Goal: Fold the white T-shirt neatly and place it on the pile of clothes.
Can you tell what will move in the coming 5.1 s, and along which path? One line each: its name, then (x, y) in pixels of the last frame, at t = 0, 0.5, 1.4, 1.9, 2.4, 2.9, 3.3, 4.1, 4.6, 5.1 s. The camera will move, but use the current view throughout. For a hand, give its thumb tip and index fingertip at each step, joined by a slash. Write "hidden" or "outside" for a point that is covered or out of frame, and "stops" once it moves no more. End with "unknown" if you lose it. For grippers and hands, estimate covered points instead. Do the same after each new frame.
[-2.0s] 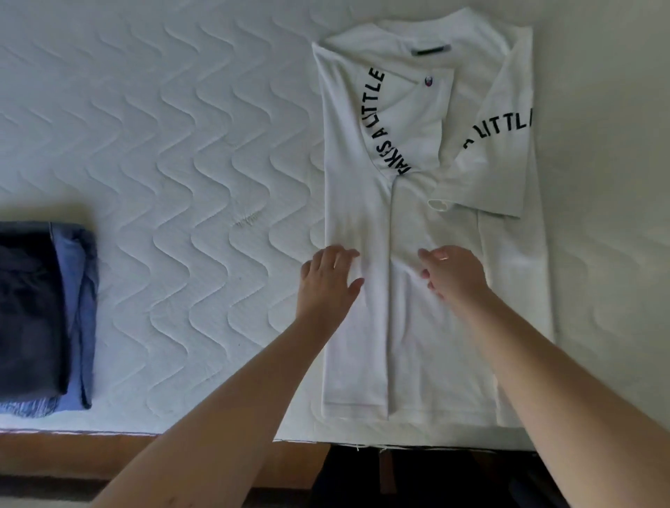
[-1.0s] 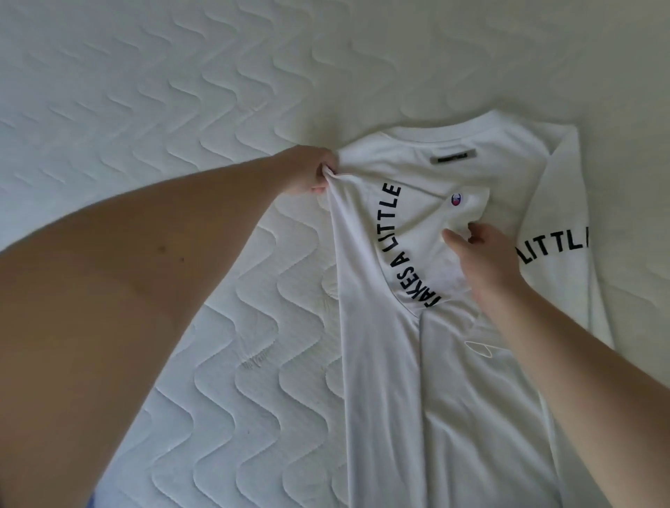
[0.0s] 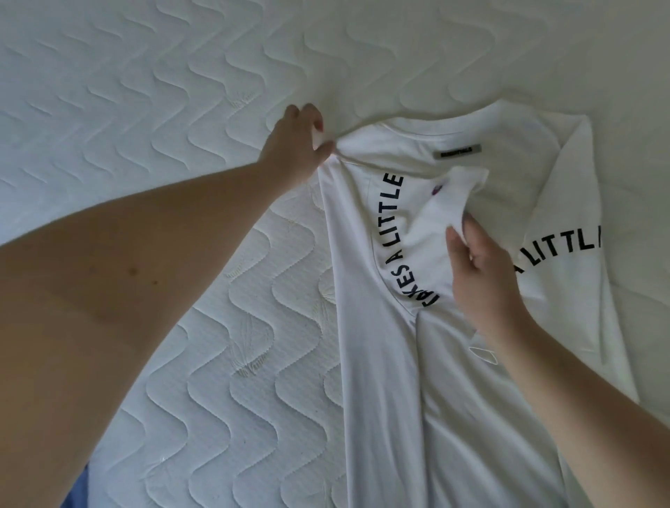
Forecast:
white printed T-shirt: (471, 346) (477, 351) (469, 347) (473, 352) (479, 356) (478, 349) (474, 357) (474, 357) (475, 386) (477, 390)
left hand: (330, 145)/(316, 134) (345, 202)/(339, 213) (374, 308)/(365, 297) (337, 265)/(333, 265) (330, 166)/(337, 181) (322, 161)/(328, 163) (396, 259)/(395, 220) (517, 422)/(515, 422) (566, 462)/(563, 475) (558, 472)/(530, 489)
right hand: (452, 229)/(437, 216) (412, 329)/(382, 293) (454, 320)/(465, 311) (466, 340)/(459, 297) (408, 333)/(411, 294) (396, 331)/(407, 282) (423, 352)/(429, 309) outside/(552, 462) outside outside

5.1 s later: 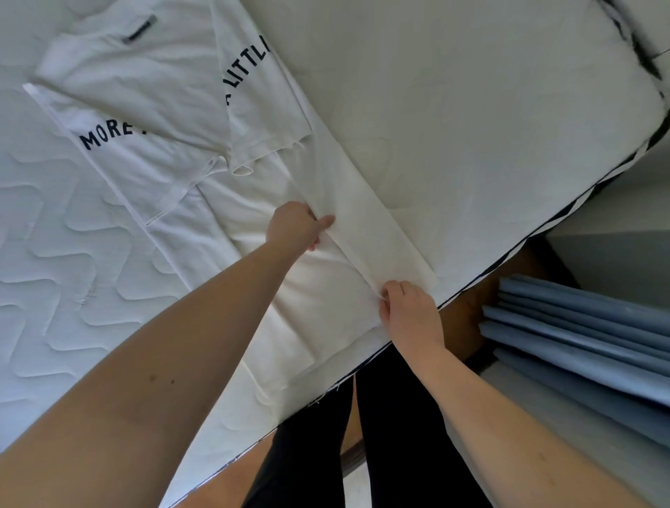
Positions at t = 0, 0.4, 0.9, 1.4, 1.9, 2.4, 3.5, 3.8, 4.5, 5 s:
white printed T-shirt: (246, 194) (252, 196) (254, 196) (255, 203) (254, 208) (248, 195) (251, 193) (251, 193) (251, 193) (264, 200)
left hand: (329, 216)/(317, 236) (279, 151)/(280, 158) (227, 81)/(215, 87) (227, 97)/(224, 108) outside outside (306, 172)/(297, 143) (333, 252)/(322, 223) (299, 378)/(288, 344) (278, 398)/(283, 365)
right hand: (384, 304)/(390, 299) (373, 251)/(378, 253) (296, 182)/(294, 151) (278, 166)/(273, 129) (273, 136)/(272, 97) (271, 116)/(275, 84) (331, 217)/(323, 187) (368, 287)/(360, 251) (410, 304)/(380, 289) (395, 288)/(380, 275)

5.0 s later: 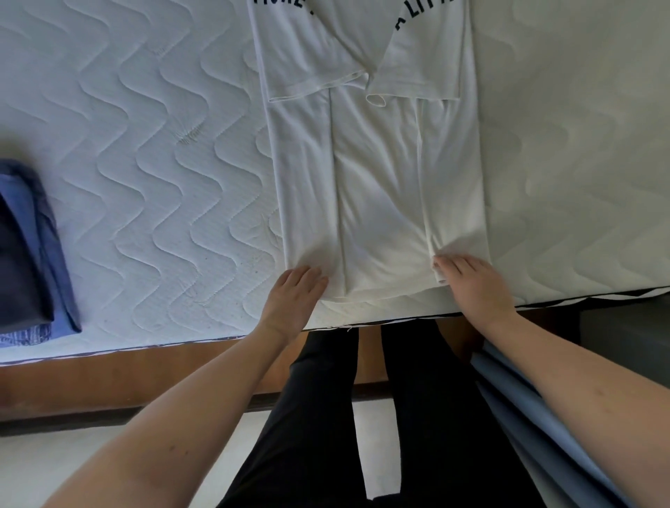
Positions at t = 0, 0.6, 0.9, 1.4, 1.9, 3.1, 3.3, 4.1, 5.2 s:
white printed T-shirt: (375, 136) (371, 133) (377, 218) (371, 228) (373, 185) (372, 173) (372, 174) (369, 135) (374, 141)
left hand: (299, 309)/(317, 286) (288, 319)/(317, 296) (283, 398)/(327, 377) (265, 370)/(316, 356) (252, 230)/(283, 232) (279, 41)/(294, 37) (284, 40)/(293, 32) (269, 7)/outside (288, 233)/(307, 212)
right hand: (450, 275)/(442, 257) (477, 319)/(464, 307) (481, 399)/(466, 379) (522, 368)/(496, 351) (527, 239)/(520, 229) (428, 28)/(431, 23) (427, 28)/(433, 21) outside (476, 230)/(458, 202)

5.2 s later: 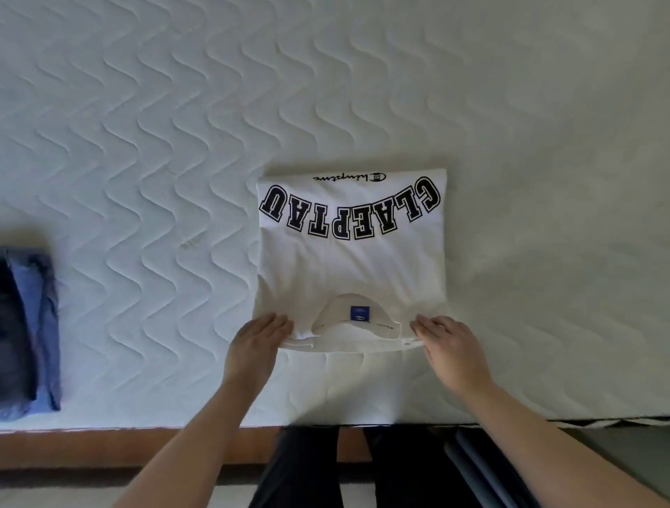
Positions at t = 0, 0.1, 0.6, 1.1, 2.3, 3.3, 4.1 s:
white printed T-shirt: (352, 260) (353, 266) (354, 266) (340, 277) (290, 289) (289, 290) (246, 314)
left hand: (265, 343)/(285, 325) (269, 366)/(290, 340) (273, 326)/(269, 331) (236, 302)/(229, 306) (235, 359)/(245, 364) (299, 388)/(295, 391) (191, 394)/(187, 382)
right hand: (434, 356)/(419, 330) (434, 365)/(420, 339) (433, 316)/(443, 318) (388, 365)/(392, 366) (266, 301)/(265, 298) (211, 267)/(212, 245) (262, 216)/(267, 203)

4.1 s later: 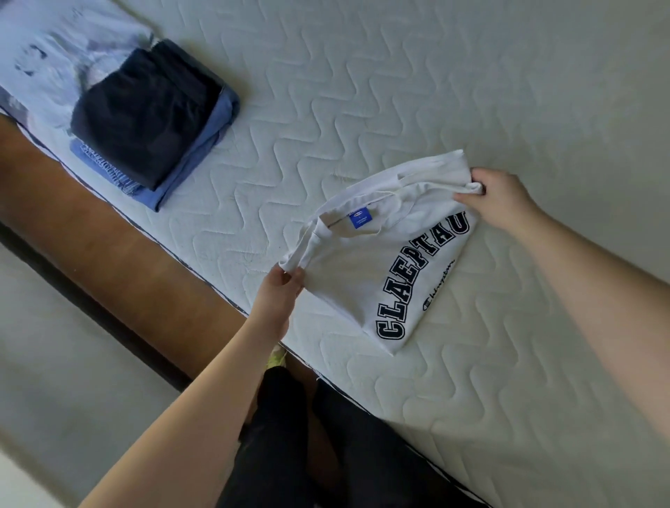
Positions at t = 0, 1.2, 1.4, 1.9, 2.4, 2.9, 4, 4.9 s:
white printed T-shirt: (385, 249) hidden outside outside outside outside outside outside
right hand: (453, 198)/(460, 193) outside outside outside outside outside outside outside

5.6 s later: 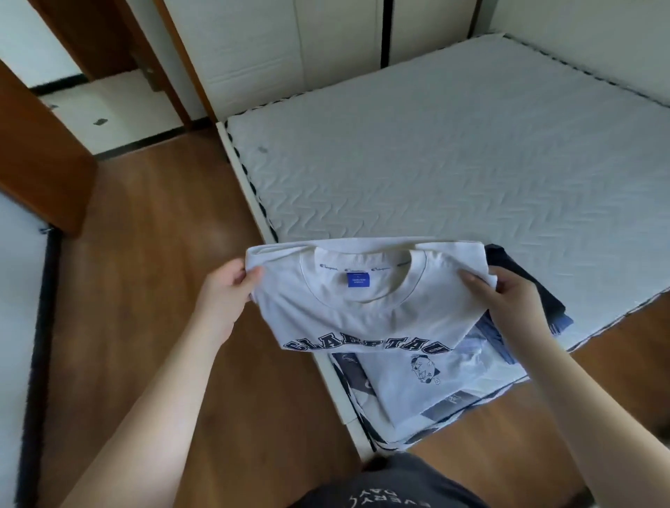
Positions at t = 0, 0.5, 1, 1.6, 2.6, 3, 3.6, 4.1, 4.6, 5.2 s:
white printed T-shirt: (368, 304) (422, 295) (382, 336) (368, 373) (420, 337) (414, 347) stops
left hand: (258, 271)/(265, 271) (342, 224)/(350, 219) (362, 245)/(366, 244) (342, 282)/(347, 282) (421, 271)/(429, 272) (425, 277)/(426, 277) (425, 286)/(426, 284) (435, 294)/(440, 288) (446, 291)/(448, 288) (411, 337)/(428, 325)
right hand: (465, 275)/(470, 292) (530, 318)/(530, 327) (469, 420)/(466, 440) (435, 453)/(428, 466) (484, 368)/(482, 372) (489, 366)/(490, 373) (493, 370)/(492, 366) (486, 357)/(488, 352) (495, 355)/(503, 354) (441, 350)/(462, 352)

